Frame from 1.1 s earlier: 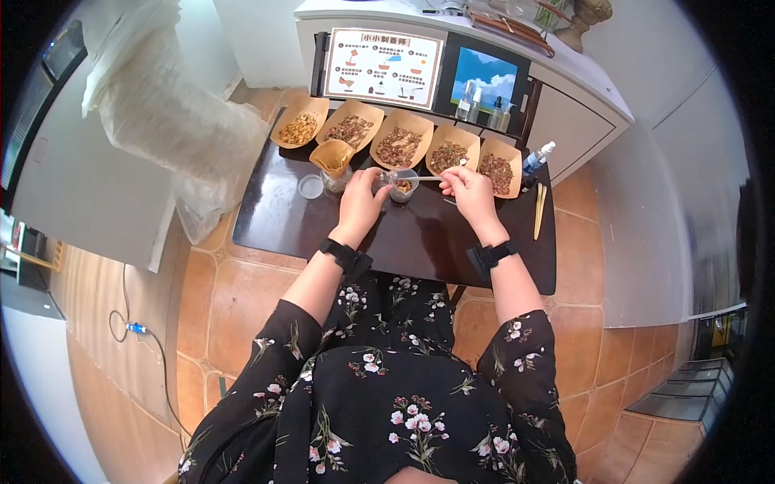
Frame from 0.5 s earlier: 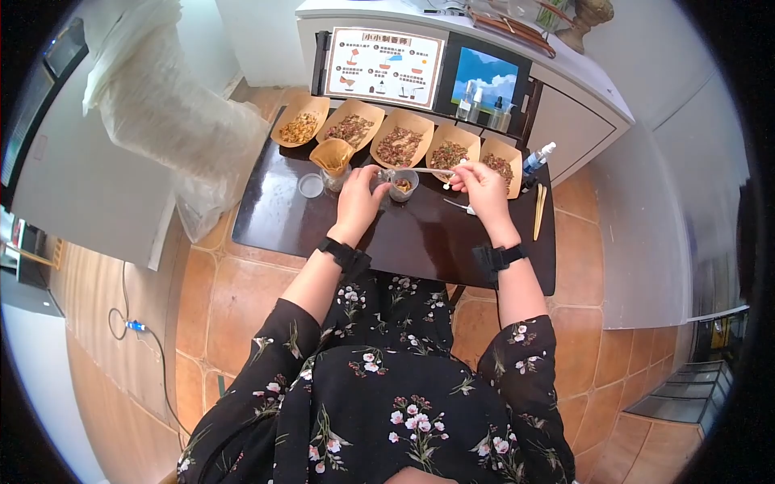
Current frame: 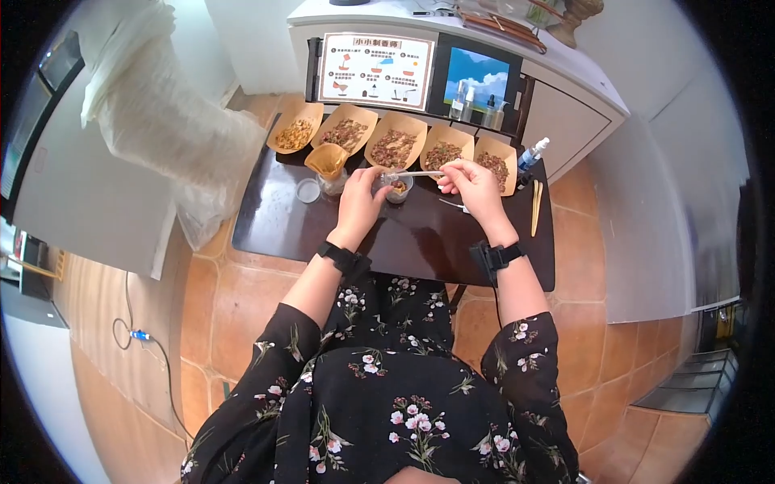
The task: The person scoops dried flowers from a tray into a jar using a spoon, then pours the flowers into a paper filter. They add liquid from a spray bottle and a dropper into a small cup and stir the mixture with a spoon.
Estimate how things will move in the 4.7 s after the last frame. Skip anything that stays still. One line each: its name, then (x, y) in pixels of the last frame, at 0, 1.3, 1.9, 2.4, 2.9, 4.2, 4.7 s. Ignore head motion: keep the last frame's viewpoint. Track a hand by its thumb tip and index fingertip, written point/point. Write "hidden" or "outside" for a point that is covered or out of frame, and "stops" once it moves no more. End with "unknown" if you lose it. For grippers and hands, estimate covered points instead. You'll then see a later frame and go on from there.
small clear spray bottle: (381, 180) (379, 176) (376, 178) (383, 177) (388, 180) (408, 190) (406, 185)
clear plastic dropper: (420, 174) (533, 196) (524, 205) stops
white spray nozzle with tube: (463, 208) (463, 208) (471, 208) (462, 199) (444, 192) (430, 190) (428, 181)
left hand: (389, 189)/(380, 171) (386, 185)/(379, 168) (386, 187)/(378, 170) (389, 188)/(382, 170) (393, 190)/(389, 170) (414, 199)/(415, 178) (414, 194)/(414, 171)
right hand: (446, 168)/(440, 168) (525, 210)/(530, 214) (485, 209)/(490, 202) (467, 211)/(475, 205) (449, 198)/(457, 190) (423, 196)/(432, 190) (420, 188)/(426, 176)

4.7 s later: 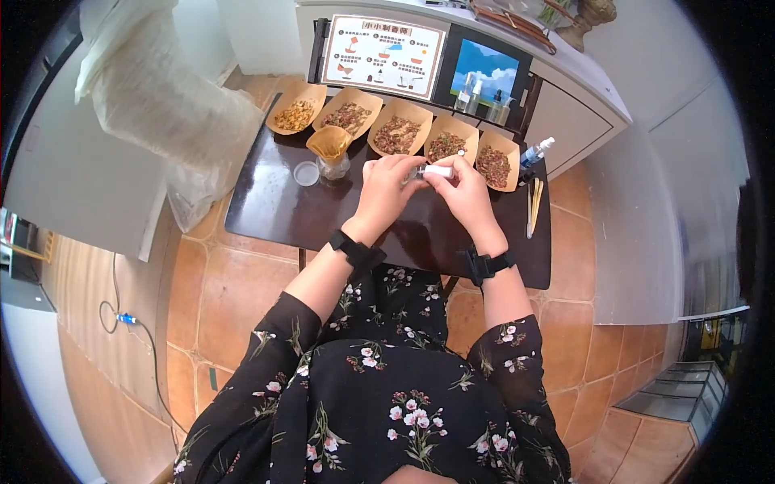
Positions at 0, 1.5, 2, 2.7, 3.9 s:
small clear spray bottle: (413, 174) (447, 189) (457, 195) (420, 184) (435, 181)
white spray nozzle with tube: (437, 172) (429, 175) (450, 160) (409, 168) (420, 165)
left hand: (420, 184)/(422, 160) (410, 159)/(401, 161) (417, 169)/(403, 170) (393, 176)/(384, 179) (414, 143)/(410, 147)
right hand: (427, 178)/(434, 167) (432, 181)/(435, 176) (462, 161)/(445, 143) (402, 176)/(394, 157) (419, 176)/(421, 143)

